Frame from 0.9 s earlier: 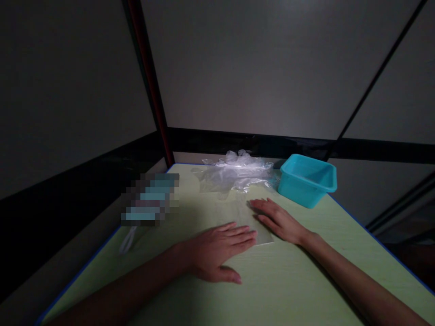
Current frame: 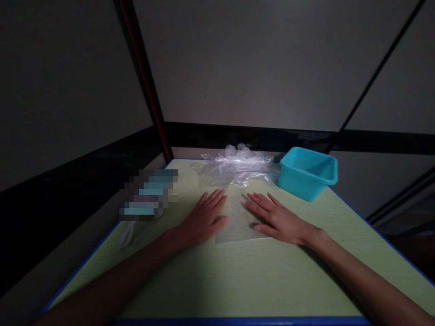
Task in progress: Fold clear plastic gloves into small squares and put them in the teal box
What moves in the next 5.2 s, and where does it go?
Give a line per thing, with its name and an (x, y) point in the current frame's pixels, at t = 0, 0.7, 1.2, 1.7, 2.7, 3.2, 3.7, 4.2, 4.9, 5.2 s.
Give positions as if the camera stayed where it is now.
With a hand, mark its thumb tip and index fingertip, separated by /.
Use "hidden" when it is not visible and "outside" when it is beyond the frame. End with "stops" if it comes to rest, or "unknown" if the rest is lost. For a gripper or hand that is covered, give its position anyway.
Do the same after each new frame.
clear plastic glove: (239, 215) (242, 214) (243, 213) (244, 213) (244, 211) (245, 210) (247, 209) (246, 212) (247, 221) (248, 230)
left hand: (227, 219)/(229, 198) (239, 260)/(254, 228) unknown
right hand: (256, 230)/(245, 206) (270, 236)/(278, 243) (274, 235)/(276, 241) (275, 232)/(266, 237) (264, 221)/(266, 222) (264, 219)/(266, 219) (265, 229)/(256, 215) (262, 233)/(245, 211) (267, 238)/(244, 226) (270, 238)/(248, 226)

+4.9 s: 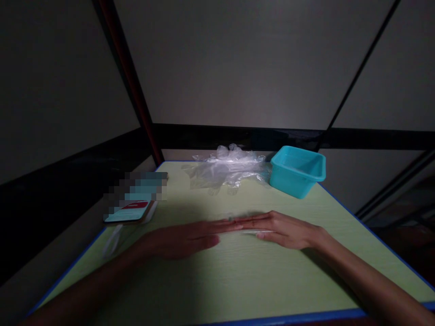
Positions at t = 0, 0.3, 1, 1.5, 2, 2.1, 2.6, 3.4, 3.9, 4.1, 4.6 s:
clear plastic glove: (238, 223) (239, 232) (246, 260) (240, 254) (239, 243) (239, 243) (239, 239) (241, 226) (241, 226) (241, 226) (235, 224)
left hand: (221, 244)/(239, 226) (219, 247)/(234, 233) (217, 227)/(248, 234) (224, 220)/(243, 237) (222, 214)/(240, 228) (223, 214)/(240, 228) (220, 210)/(239, 224) (211, 201)/(213, 198) (221, 216)/(228, 202) (218, 216)/(222, 202) (222, 228)/(227, 206)
right hand: (257, 238)/(234, 228) (261, 238)/(238, 228) (271, 228)/(265, 258) (256, 219)/(247, 233) (254, 213)/(256, 227) (254, 210)/(258, 223) (253, 206)/(259, 217) (264, 193)/(265, 197) (263, 194)/(260, 196) (262, 196)/(257, 195) (250, 225)/(241, 201)

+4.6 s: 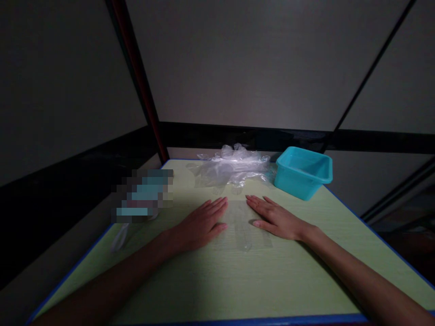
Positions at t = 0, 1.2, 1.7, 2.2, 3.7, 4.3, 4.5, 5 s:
clear plastic glove: (240, 223) (240, 224) (240, 224) (239, 223) (243, 239) stops
left hand: (227, 227)/(231, 205) (217, 213)/(223, 205) (217, 210)/(221, 198) (215, 207)/(220, 199) (217, 225)/(221, 199) (215, 210)/(212, 189) stops
right hand: (254, 225)/(245, 201) (263, 204)/(253, 200) (263, 204)/(256, 203) (262, 202)/(257, 194) (272, 235)/(267, 221) (269, 228)/(263, 213) (265, 246)/(247, 204) (261, 248)/(248, 205)

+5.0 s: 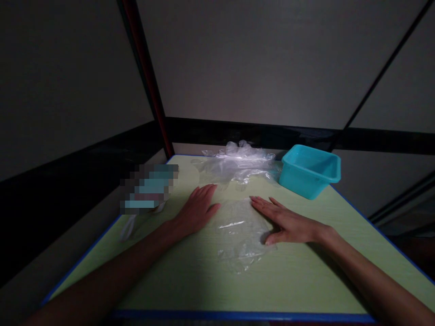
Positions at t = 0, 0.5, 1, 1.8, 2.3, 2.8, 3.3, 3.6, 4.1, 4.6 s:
left hand: (218, 205)/(217, 188) (245, 236)/(247, 208) (247, 246)/(242, 212) (244, 247)/(241, 212) (241, 241)/(239, 209) unknown
right hand: (265, 245)/(252, 201) (245, 225)/(241, 204) (245, 226)/(242, 203) (244, 226)/(243, 202) (244, 223)/(244, 200) (244, 222)/(244, 200) (264, 206)/(260, 189) (257, 213)/(251, 193) (250, 221)/(247, 198) (250, 222)/(248, 199)

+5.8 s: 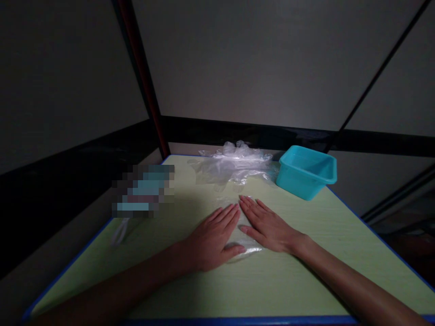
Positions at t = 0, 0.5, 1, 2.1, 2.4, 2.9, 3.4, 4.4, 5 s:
left hand: (244, 251)/(241, 215) (243, 249)/(237, 214) (225, 190)/(248, 201) (223, 191)/(250, 210) (223, 191)/(250, 210) (219, 187)/(248, 205) (224, 190)/(249, 209) (245, 264)/(262, 229) (246, 270)/(261, 231)
right hand: (242, 231)/(238, 204) (241, 232)/(239, 204) (265, 199)/(256, 197) (277, 244)/(281, 255) (281, 242)/(283, 258) (276, 249)/(283, 256) (275, 245)/(283, 253) (274, 247)/(281, 255) (272, 246)/(281, 254)

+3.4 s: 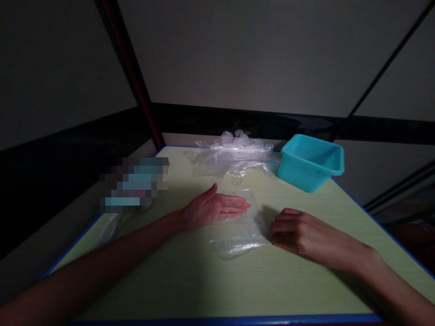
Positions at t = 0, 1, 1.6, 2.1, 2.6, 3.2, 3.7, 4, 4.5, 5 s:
left hand: (219, 183)/(247, 203) (242, 260)/(261, 225) (243, 267)/(260, 226) (242, 269)/(258, 226) (244, 269)/(258, 227) (243, 268)/(254, 227) (243, 268)/(254, 229) (243, 268)/(254, 227) (244, 269)/(256, 227) (244, 282)/(256, 230)
right hand: (275, 240)/(283, 248) (273, 242)/(281, 250) (271, 242)/(281, 249) (272, 237)/(280, 246) (274, 240)/(271, 245) (268, 233)/(253, 224) (268, 234)/(251, 229) (265, 231)/(247, 220) (264, 231)/(247, 222) (265, 234)/(247, 224)

